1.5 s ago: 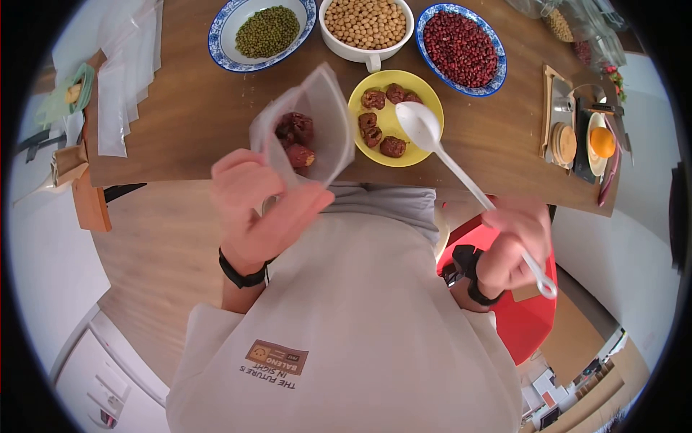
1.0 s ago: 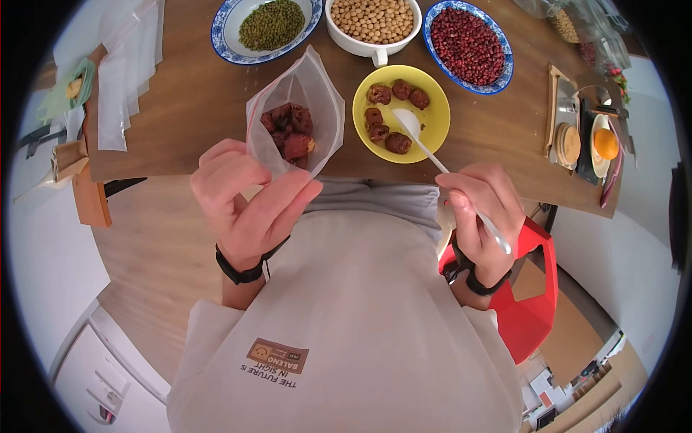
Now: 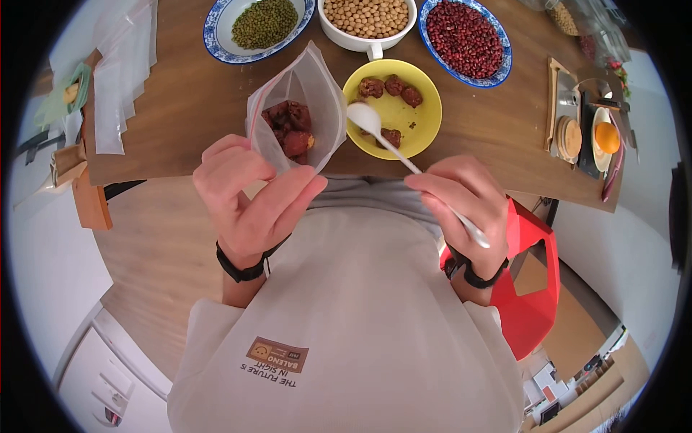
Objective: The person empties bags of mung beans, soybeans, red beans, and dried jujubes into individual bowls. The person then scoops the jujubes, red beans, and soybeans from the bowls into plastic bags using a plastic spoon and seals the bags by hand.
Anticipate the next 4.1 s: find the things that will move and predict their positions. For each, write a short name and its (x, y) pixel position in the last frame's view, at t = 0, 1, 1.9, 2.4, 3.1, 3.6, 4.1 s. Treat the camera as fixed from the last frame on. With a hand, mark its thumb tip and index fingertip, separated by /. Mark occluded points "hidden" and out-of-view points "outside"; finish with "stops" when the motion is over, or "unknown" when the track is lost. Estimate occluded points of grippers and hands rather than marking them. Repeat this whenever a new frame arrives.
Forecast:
white plastic spoon: (411, 167) (423, 149) (481, 147) (461, 178) (424, 150) (417, 154) (463, 173)
dried red jujube: (367, 124) (360, 118) (408, 98) hidden hidden hidden hidden
dried red jujube: (359, 98) (359, 98) (359, 98) (359, 98) (359, 98) (357, 118) (378, 107)
left hand: (327, 180)/(310, 172) (325, 182)/(308, 172) (335, 185)/(322, 174) (329, 190)/(320, 181) (316, 189)/(300, 179) (317, 189)/(301, 176) (327, 192)/(313, 180)
right hand: (423, 193)/(421, 179) (434, 171)/(430, 159) (535, 195)/(509, 172) (465, 238)/(473, 224) (421, 171)/(430, 151) (420, 167)/(422, 149) (501, 239)/(488, 215)

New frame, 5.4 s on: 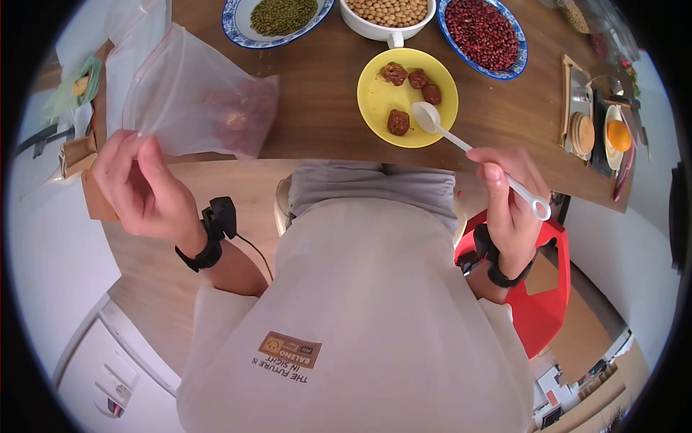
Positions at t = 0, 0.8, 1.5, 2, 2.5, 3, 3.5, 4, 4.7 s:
clear zip bag of jujubes: (203, 100) (313, 102) (317, 102) (312, 101) (315, 95) (315, 97) stops
white plastic spoon: (470, 152) (451, 136) (422, 177) (454, 132) (433, 131) (452, 127) (491, 148) (472, 167) (451, 132)
dried red jujube: (398, 121) (379, 116) (353, 111) hidden hidden hidden hidden hidden hidden
dried red jujube: (394, 74) (394, 74) (394, 74) (394, 74) (383, 97) (381, 112) (414, 100) hidden hidden
left hand: (157, 133)/(148, 129) (335, 162)/(345, 150) (345, 166)/(357, 152) (318, 158)/(332, 145) (316, 154)/(325, 142) (318, 154)/(330, 143) (329, 160)/(344, 147) (332, 161)/(340, 153) (327, 160)/(341, 147)
right hand: (483, 160)/(475, 157) (478, 140)/(459, 132) (463, 215)/(463, 189) (456, 162)/(458, 144) (443, 153)/(441, 137) (479, 131)/(458, 124) (552, 202)/(520, 170) (472, 224)/(476, 210) (459, 154)/(457, 138)

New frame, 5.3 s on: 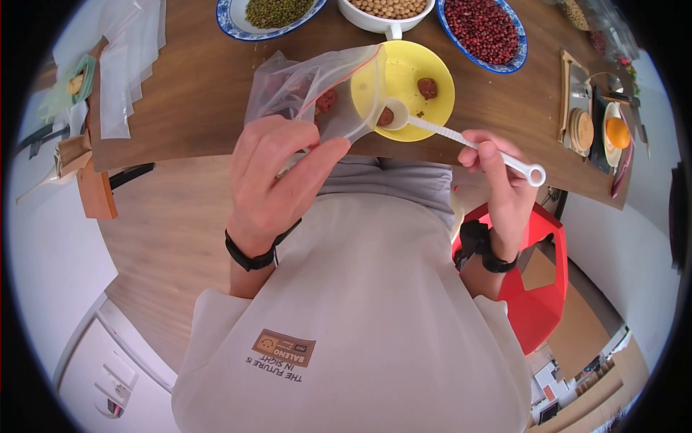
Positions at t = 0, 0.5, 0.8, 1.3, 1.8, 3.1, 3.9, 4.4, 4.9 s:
clear zip bag of jujubes: (314, 93) (314, 95) (312, 93) (312, 92) (197, 98) (303, 101) (309, 105) (308, 95) (306, 85)
white plastic spoon: (454, 135) (499, 147) (418, 161) (490, 137) (477, 134) (438, 111) (479, 154) (482, 162) (487, 156)
yellow bowl: (403, 91) (403, 91) (403, 91) (403, 91) (403, 91) (403, 91) (403, 91) (403, 91) (436, 98)
dried red jujube: (385, 116) (409, 104) (334, 94) hidden hidden hidden hidden hidden hidden
dried red jujube: (427, 88) (427, 88) (427, 88) (427, 88) (410, 99) (374, 74) (390, 86) hidden hidden
left hand: (330, 152)/(340, 143) (333, 155)/(345, 142) (334, 155)/(344, 142) (326, 150)/(337, 138) (177, 134)/(164, 132) (309, 160)/(316, 151) (310, 163)/(325, 164) (299, 150)/(311, 153) (261, 123)/(266, 119)
right hand: (483, 143)/(469, 134) (560, 191)/(531, 165) (432, 214)/(435, 189) (508, 174)/(504, 158) (483, 162)/(483, 145) (455, 129)/(450, 110) (521, 248)/(523, 205) (488, 204)/(506, 188) (490, 176)/(506, 171)

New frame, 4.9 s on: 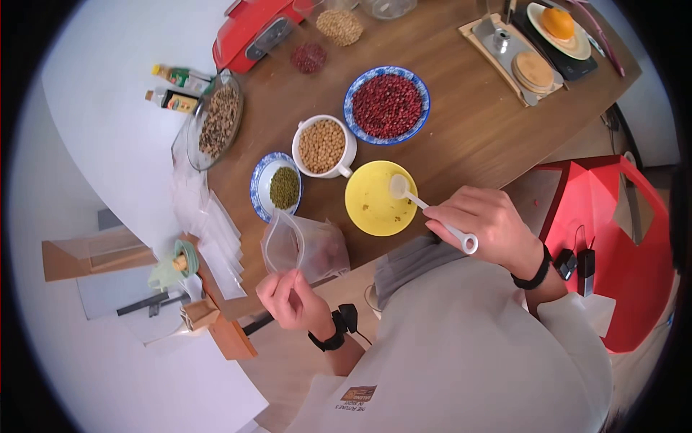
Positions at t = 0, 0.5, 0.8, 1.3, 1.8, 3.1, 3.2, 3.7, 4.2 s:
clear zip bag of jujubes: (303, 247) (314, 237) (312, 239) (307, 246) (296, 245) (339, 239) (352, 236) (351, 243) (363, 212)
white plastic spoon: (428, 210) (490, 148) (475, 110) (462, 85) stops
yellow bowl: (381, 198) (466, 129) (463, 84) (443, 59) stops
left hand: (293, 273)/(291, 272) (300, 261)/(298, 259) (309, 259)/(302, 259) (316, 265)/(306, 267) (312, 265)/(302, 267) (333, 258)/(326, 259) (336, 253)/(331, 253) (322, 262)/(318, 262) (342, 241)/(336, 231)
right hand: (436, 223)/(436, 214) (497, 165)/(501, 151) (483, 128)/(485, 111) (473, 110)/(465, 84) (619, 171)/(609, 169) (418, 198)/(398, 172) (403, 200)/(381, 175) (377, 204)/(370, 197) (392, 177)/(387, 172)

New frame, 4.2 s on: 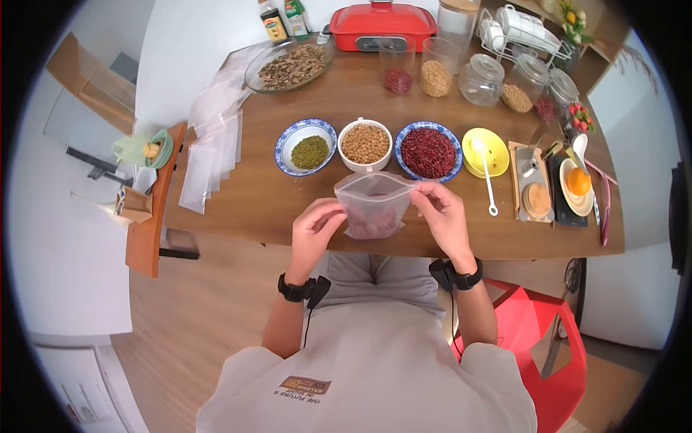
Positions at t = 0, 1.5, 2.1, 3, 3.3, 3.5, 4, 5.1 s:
clear zip bag of jujubes: (374, 206) (374, 211) (367, 223) (363, 209) (362, 216) (360, 212) (364, 220) (369, 226)
left hand: (341, 216)/(343, 206) (342, 216)/(342, 209) (341, 221)/(339, 205) (335, 213)/(341, 209) (330, 213)/(334, 207) (328, 214)/(329, 207) (349, 236)/(348, 206) (348, 218)/(356, 216)
right hand: (412, 196)/(409, 191) (388, 220)/(387, 210) (394, 230)/(398, 197) (395, 222)/(400, 209) (392, 221)/(396, 212) (397, 217)/(402, 212) (376, 235)/(377, 213) (386, 219)/(383, 217)

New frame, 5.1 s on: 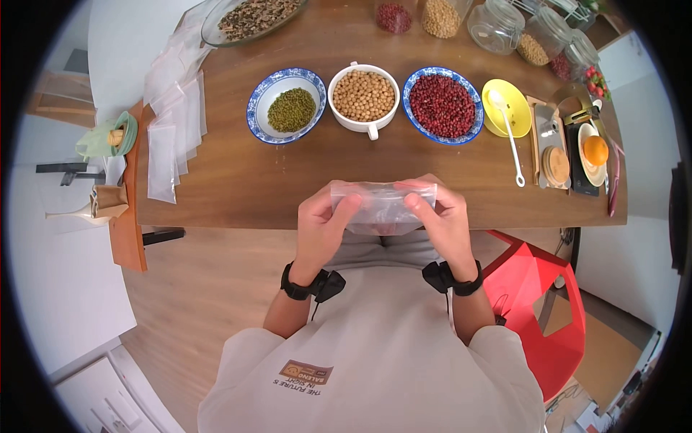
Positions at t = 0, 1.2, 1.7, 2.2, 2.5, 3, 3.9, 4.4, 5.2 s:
left hand: (356, 200)/(364, 196) (352, 220)/(356, 214) (366, 226)/(367, 218) (369, 232)/(369, 223) (376, 238)/(375, 228) (379, 242)/(377, 235) (383, 237)/(380, 231) (367, 239)/(369, 228) (354, 244)/(358, 234)
right hand: (404, 197)/(399, 194) (410, 211)/(405, 211) (400, 226)/(403, 214) (400, 228)/(407, 222) (397, 235)/(399, 228) (392, 239)/(397, 232) (393, 236)/(396, 230) (397, 240)/(395, 225) (407, 244)/(404, 231)

